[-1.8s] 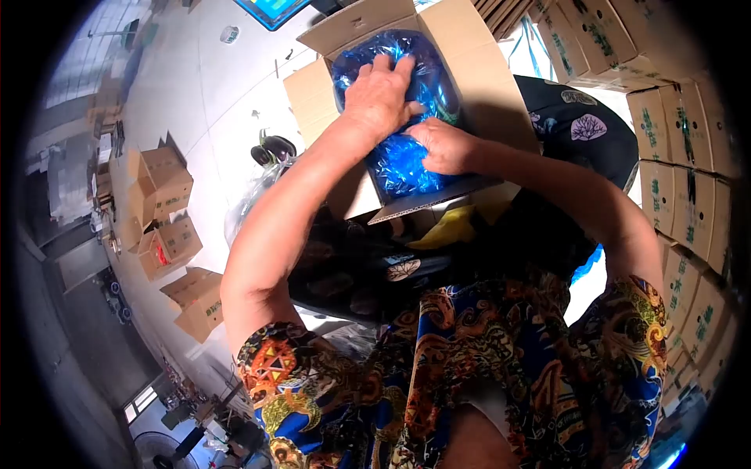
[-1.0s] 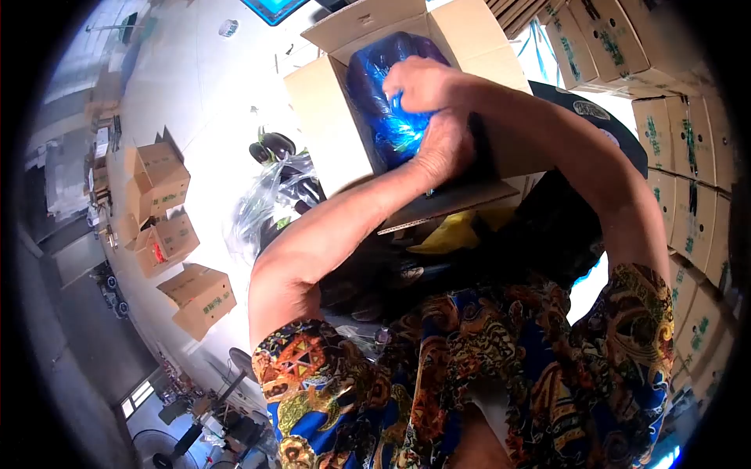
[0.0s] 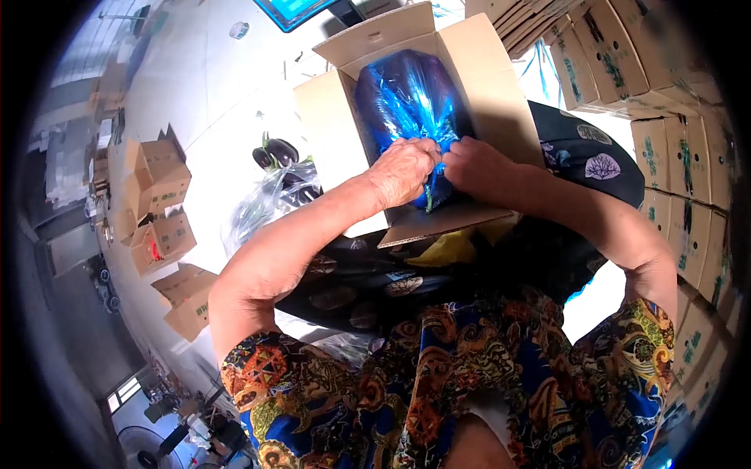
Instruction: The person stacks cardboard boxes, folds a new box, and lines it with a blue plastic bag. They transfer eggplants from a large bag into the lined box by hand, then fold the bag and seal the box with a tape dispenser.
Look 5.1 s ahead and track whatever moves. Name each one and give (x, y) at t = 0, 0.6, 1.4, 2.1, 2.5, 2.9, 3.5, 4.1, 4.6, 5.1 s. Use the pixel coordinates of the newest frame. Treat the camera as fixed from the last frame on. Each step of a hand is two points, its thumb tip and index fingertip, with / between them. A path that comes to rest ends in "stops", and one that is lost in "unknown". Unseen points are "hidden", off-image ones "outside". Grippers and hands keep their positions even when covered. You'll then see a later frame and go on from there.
brown cardboard box: (417, 123) (422, 128) (420, 136) (403, 137) (412, 136) (418, 132) (424, 125) (427, 136) (428, 130) (416, 120)
blue plastic bag of eggplants: (414, 123) (416, 128) (413, 144) stops
left hand: (421, 174)/(431, 166) (355, 53)/(357, 20) (427, 170)/(400, 91) (412, 143)/(393, 87) (344, 89)/(314, 68) (419, 98)/(384, 64) (414, 83)/(391, 45) (408, 81)/(384, 48) (418, 66)/(392, 40) (407, 64)/(383, 39)
right hand: (457, 180)/(463, 177) (452, 179)/(455, 177) (455, 181)/(446, 147) (426, 180)/(433, 117) (434, 170)/(433, 130) (441, 151)/(441, 113) (428, 131)/(429, 77) (435, 107)/(417, 33) (440, 97)/(432, 31) (568, 186)/(580, 172)

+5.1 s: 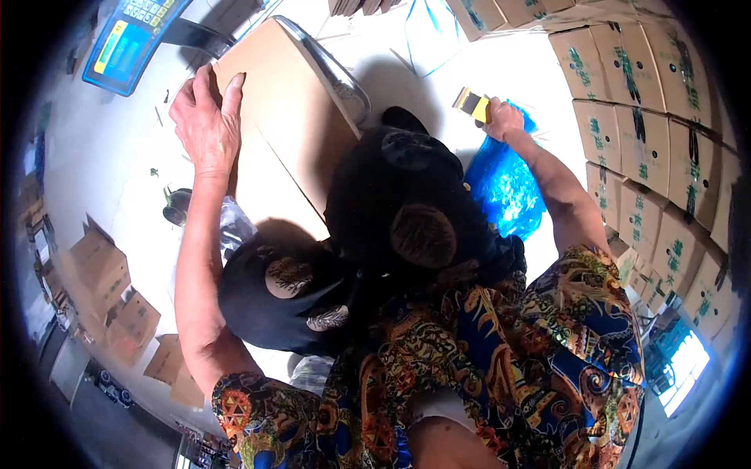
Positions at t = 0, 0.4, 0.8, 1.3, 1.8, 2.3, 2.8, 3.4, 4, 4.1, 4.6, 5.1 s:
brown cardboard box: (282, 129) (278, 127) (266, 134) (266, 134) (266, 134) (266, 134) (272, 136) (233, 151) (248, 141) (248, 138) (249, 143) (251, 144)
yellow tape dispenser: (479, 108) (500, 64) (414, 38) (170, 148) (153, 224) (166, 215) (177, 192) (186, 164) (199, 152) (201, 153) (203, 150) (344, 71)
left hand: (243, 82)/(211, 67) (236, 73)/(200, 52) outside/(330, 14) (208, 80)/(230, 86) (156, 200)/(168, 204) (194, 181)/(204, 187) (241, 147)/(242, 150) (172, 128)/(167, 115) (230, 78)/(211, 69) stops
right hand: (484, 123)/(494, 105) (498, 77)/(498, 51) (428, 92)/(441, 20) (329, 108)/(310, 25) (263, 141)/(240, 106) (252, 146)/(232, 118) (258, 140)/(229, 115) (268, 134)/(233, 105) (264, 143)/(236, 111) (265, 142)/(238, 112) (276, 130)/(248, 101) (405, 70)/(384, 42)

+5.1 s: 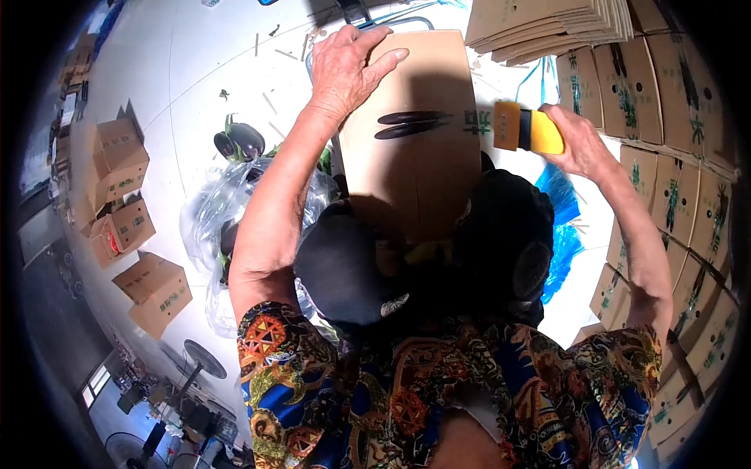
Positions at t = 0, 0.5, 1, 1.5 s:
brown cardboard box: (411, 135) (408, 136) (416, 117) (375, 120)
yellow tape dispenser: (528, 129) (508, 130) (433, 96) (352, 92)
left hand: (399, 56)/(385, 32) (349, 106)/(375, 106) (327, 95)/(353, 100) (319, 69)/(325, 70)
right hand: (544, 144)/(544, 114) (522, 146)/(518, 114) (477, 114)/(466, 73) (390, 105)/(380, 69)

